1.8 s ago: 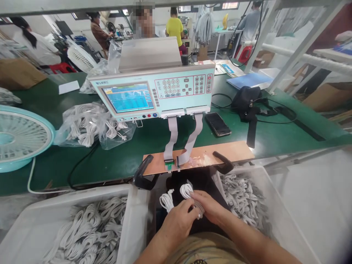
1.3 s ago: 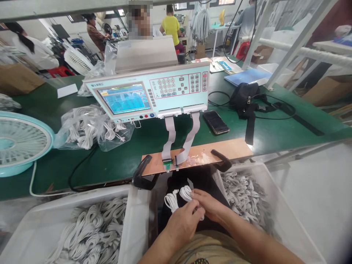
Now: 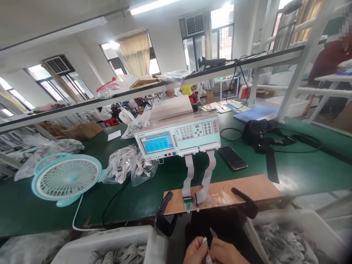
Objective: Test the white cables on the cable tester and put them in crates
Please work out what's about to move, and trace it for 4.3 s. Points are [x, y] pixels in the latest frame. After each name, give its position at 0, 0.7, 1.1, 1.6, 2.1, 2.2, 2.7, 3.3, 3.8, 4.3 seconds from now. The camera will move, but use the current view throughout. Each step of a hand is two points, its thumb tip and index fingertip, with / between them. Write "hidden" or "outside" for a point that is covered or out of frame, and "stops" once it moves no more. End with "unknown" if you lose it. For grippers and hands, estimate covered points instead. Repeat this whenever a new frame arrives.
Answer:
coiled white cable: [208, 258] [201, 231] [200, 229] [200, 228] [201, 228] [201, 231] [201, 229] [201, 229] [216, 252] [211, 252]
coiled white cable: hidden [196, 256] [188, 249] [190, 247] [193, 246] [194, 248] [190, 247] [191, 247] [196, 262] hidden
left hand: [207, 240]/[206, 247] [195, 218]/[198, 224] [191, 215]/[192, 228] [190, 214]/[192, 226] [190, 214]/[193, 225] [189, 213]/[193, 224] [190, 210]/[194, 222] [189, 208]/[192, 221] [193, 222]/[199, 230] outside

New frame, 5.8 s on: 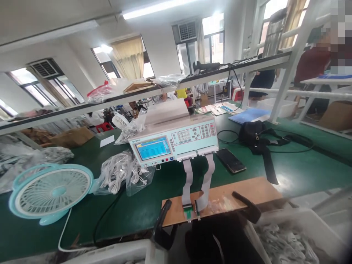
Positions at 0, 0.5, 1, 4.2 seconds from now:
coiled white cable: hidden [209, 260] [204, 249] [196, 247]

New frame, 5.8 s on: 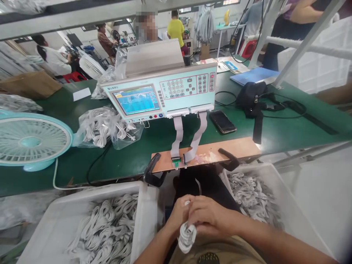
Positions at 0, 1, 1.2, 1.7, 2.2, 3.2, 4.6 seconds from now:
coiled white cable: [187, 237] [188, 190] [187, 187] [187, 185] [184, 185] [182, 185] hidden
coiled white cable: hidden [182, 209] [183, 207] [176, 205] [176, 201] [178, 199] [192, 207]
left hand: [195, 199]/[195, 206] [184, 182]/[183, 182] [183, 177]/[181, 177] [181, 175]/[183, 181] [177, 173]/[180, 179] [179, 173]/[181, 178] [185, 176]/[187, 181]
right hand: [194, 232]/[188, 230] [191, 177]/[190, 183] [186, 173]/[186, 180] [183, 169]/[183, 177] [182, 169]/[183, 177] [182, 168]/[183, 177] [233, 185]/[233, 186]

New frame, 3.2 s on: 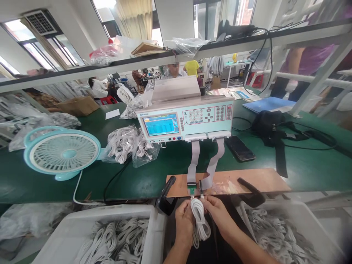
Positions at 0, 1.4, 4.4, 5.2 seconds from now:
coiled white cable: [195, 237] [213, 252] [204, 219] [198, 217]
left hand: [196, 202]/[198, 209] [204, 207]/[205, 215] unknown
right hand: [201, 198]/[201, 208] [261, 229]/[261, 230] [205, 204]/[202, 209] [201, 202]/[203, 209]

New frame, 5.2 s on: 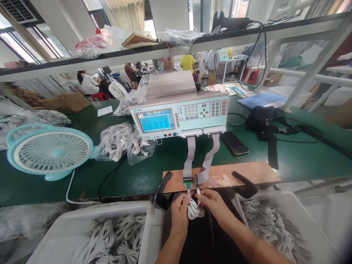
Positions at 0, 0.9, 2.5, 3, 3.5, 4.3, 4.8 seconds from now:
bunch of coiled white cables: hidden hidden [93, 244] [126, 242] [169, 240] [191, 225] [189, 221]
left hand: [190, 194]/[193, 201] [190, 194]/[194, 197] [95, 245]/[97, 235] unknown
right hand: [197, 195]/[198, 202] [197, 195]/[194, 196] unknown

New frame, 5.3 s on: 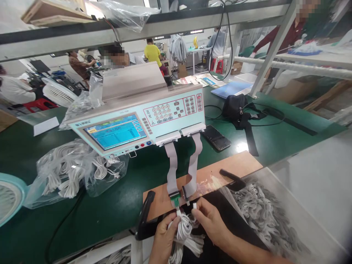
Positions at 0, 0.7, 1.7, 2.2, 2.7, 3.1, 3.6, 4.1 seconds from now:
bunch of coiled white cables: [187, 247] [186, 248] hidden hidden [191, 258] [191, 254] [191, 253] hidden
left hand: [180, 216]/[182, 212] [179, 215]/[183, 211] [178, 212]/[182, 219] unknown
right hand: [193, 209]/[199, 216] [187, 207]/[194, 216] [188, 210]/[190, 217] unknown

